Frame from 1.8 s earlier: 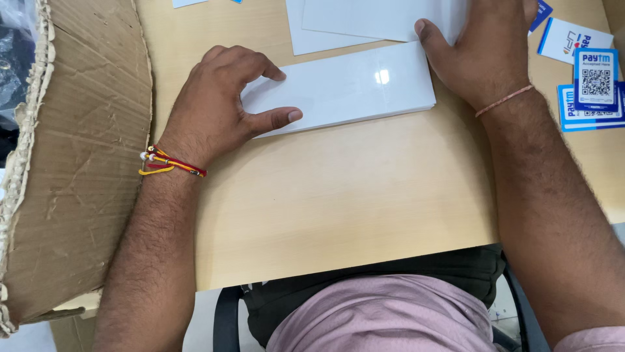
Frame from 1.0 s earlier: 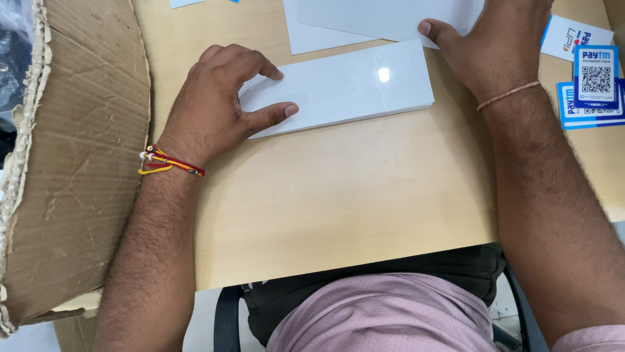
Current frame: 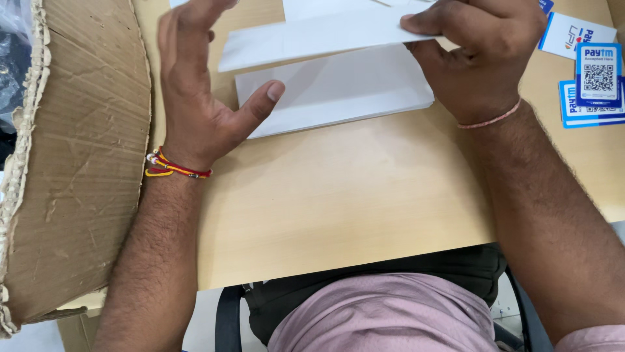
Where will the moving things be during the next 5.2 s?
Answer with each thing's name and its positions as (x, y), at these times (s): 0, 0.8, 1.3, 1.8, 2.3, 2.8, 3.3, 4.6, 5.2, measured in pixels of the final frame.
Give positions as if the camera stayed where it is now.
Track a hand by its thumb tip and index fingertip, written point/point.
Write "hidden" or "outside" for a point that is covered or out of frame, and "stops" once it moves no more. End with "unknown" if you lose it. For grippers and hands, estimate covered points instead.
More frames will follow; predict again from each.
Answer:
glossy white rectangular card: (332, 35) (339, 50) (333, 74) (333, 81) (335, 83) (331, 86) (330, 84) (328, 73) (328, 73)
left hand: (275, 87)/(231, 10) (289, 111)/(251, 57) (293, 126)/(258, 64) (283, 139)/(264, 70) (282, 141)/(266, 72) (279, 146)/(268, 56) (278, 136)/(270, 70) (275, 132)/(262, 76) (286, 82)/(248, 1)
right hand: (415, 29)/(419, 27) (408, 48)/(426, 43) (360, 137)/(377, 23) (354, 143)/(367, 36) (349, 147)/(367, 41) (349, 150)/(356, 49) (352, 133)/(347, 56) (439, 8)/outside outside

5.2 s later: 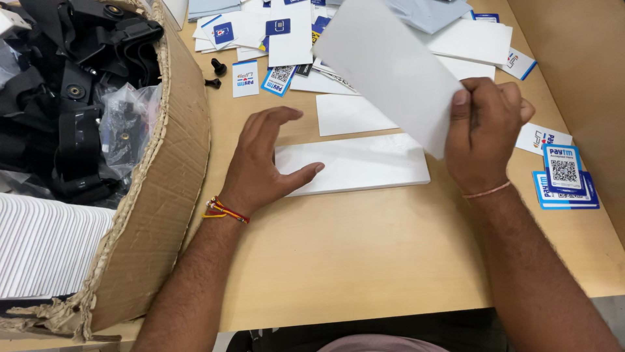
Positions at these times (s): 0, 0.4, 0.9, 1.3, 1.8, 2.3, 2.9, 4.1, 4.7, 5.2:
glossy white rectangular card: (398, 72) (362, 159) (348, 157) (348, 158) (348, 164) (350, 162) (353, 164) stops
glossy white rectangular card: (467, 70) (467, 70) (467, 70) (467, 70) (467, 70) (467, 70) (467, 70) (467, 70) (467, 70) (407, 86)
left hand: (318, 169)/(298, 118) (329, 193)/(312, 121) (325, 195)/(306, 139) (312, 197)/(305, 139) (311, 210)/(305, 146) (311, 209)/(306, 146) (310, 212)/(306, 147) (311, 209)/(306, 147) (311, 207)/(307, 152) (316, 205)/(307, 153)
right hand: (458, 97)/(456, 100) (391, 149)/(398, 136) (377, 191)/(378, 130) (378, 189)/(377, 127) (378, 192)/(375, 132) (377, 194)/(375, 123) (381, 170)/(381, 115) (376, 201)/(369, 133) (376, 163)/(384, 114) (421, 120)/(437, 90)

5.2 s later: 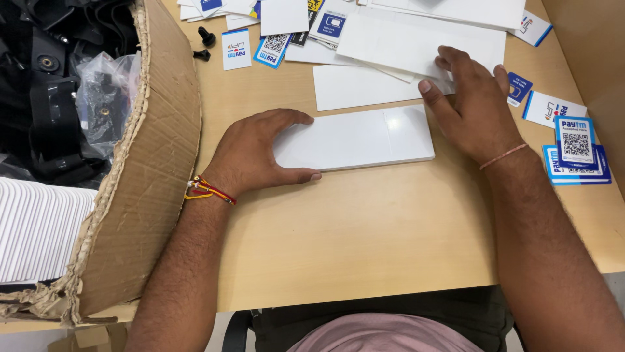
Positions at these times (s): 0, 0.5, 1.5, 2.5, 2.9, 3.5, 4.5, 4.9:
glossy white rectangular card: (414, 47) (400, 70) (385, 80) (357, 128) stops
left hand: (315, 180)/(305, 124) (320, 175)/(307, 123) (310, 137)/(274, 106) (310, 176)/(296, 117) (303, 187)/(298, 117) (297, 186)/(293, 118) stops
right hand: (428, 86)/(447, 52) (432, 98)/(453, 49) (442, 98)/(444, 102) (384, 159)/(396, 103) (385, 167)/(392, 110) (387, 167)/(390, 112) (385, 174)/(390, 114) (437, 133)/(417, 92)

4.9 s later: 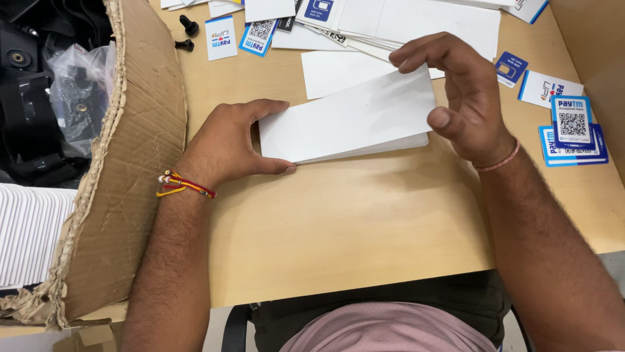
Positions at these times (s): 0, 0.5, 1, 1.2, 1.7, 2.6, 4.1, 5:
glossy white card with crease lines: (420, 21) (420, 21) (420, 21) (420, 21) (420, 21) (408, 25) (407, 29) (332, 99)
left hand: (290, 173)/(284, 107) (289, 174)/(282, 107) (291, 173)/(284, 106) (290, 174)/(283, 108) (290, 173)/(283, 107) (291, 171)/(283, 106) (290, 173)/(284, 108) (307, 139)/(253, 46)
right hand: (428, 116)/(409, 74) (372, 166)/(366, 85) (380, 159)/(362, 87) (381, 158)/(361, 92) (370, 163)/(361, 94) (427, 71)/(430, 43) (418, 78)/(445, 35) (383, 140)/(388, 78)

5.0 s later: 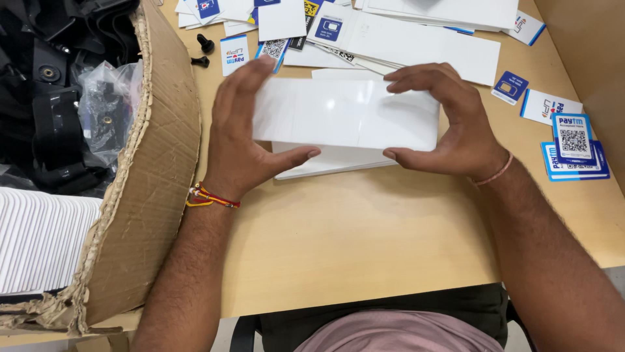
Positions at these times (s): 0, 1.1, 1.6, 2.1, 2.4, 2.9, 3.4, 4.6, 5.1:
glossy white card with crease lines: (346, 114) (360, 123) (356, 123) (352, 132) (352, 138) (350, 141) (350, 142) (357, 140) (357, 143)
left hand: (319, 152)/(271, 66) (310, 162)/(282, 98) (316, 159)/(293, 94) (316, 176)/(296, 114) (313, 185)/(298, 103) (314, 186)/(298, 103) (313, 184)/(300, 107) (309, 182)/(304, 113) (310, 182)/(305, 121)
right hand: (391, 152)/(396, 95) (411, 86)/(408, 89) (393, 114)/(391, 87) (382, 166)/(376, 99) (384, 173)/(375, 102) (381, 181)/(374, 104) (381, 180)/(372, 109) (381, 157)/(378, 106) (423, 89)/(430, 60)

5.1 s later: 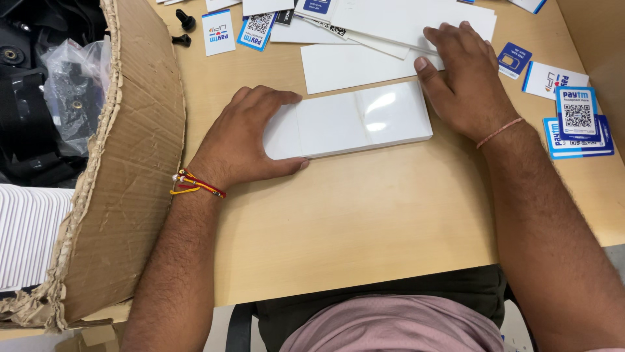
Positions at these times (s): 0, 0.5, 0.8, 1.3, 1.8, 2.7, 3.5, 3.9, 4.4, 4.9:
glossy white rectangular card: (410, 22) (391, 32) (394, 30) (368, 55) (349, 80) (342, 116) stops
left hand: (301, 167)/(294, 100) (305, 168)/(294, 99) (308, 164)/(292, 100) (305, 124)/(260, 58) (308, 136)/(277, 81) (300, 172)/(290, 91) (297, 174)/(292, 86) (296, 175)/(289, 93) (296, 175)/(290, 100) (298, 174)/(291, 98)
right hand: (421, 64)/(429, 31) (419, 78)/(438, 28) (422, 74)/(455, 2) (445, 65)/(435, 61) (421, 81)/(433, 93) (369, 156)/(365, 86) (366, 161)/(361, 85) (361, 159)/(368, 68) (374, 162)/(365, 75) (373, 157)/(363, 79)

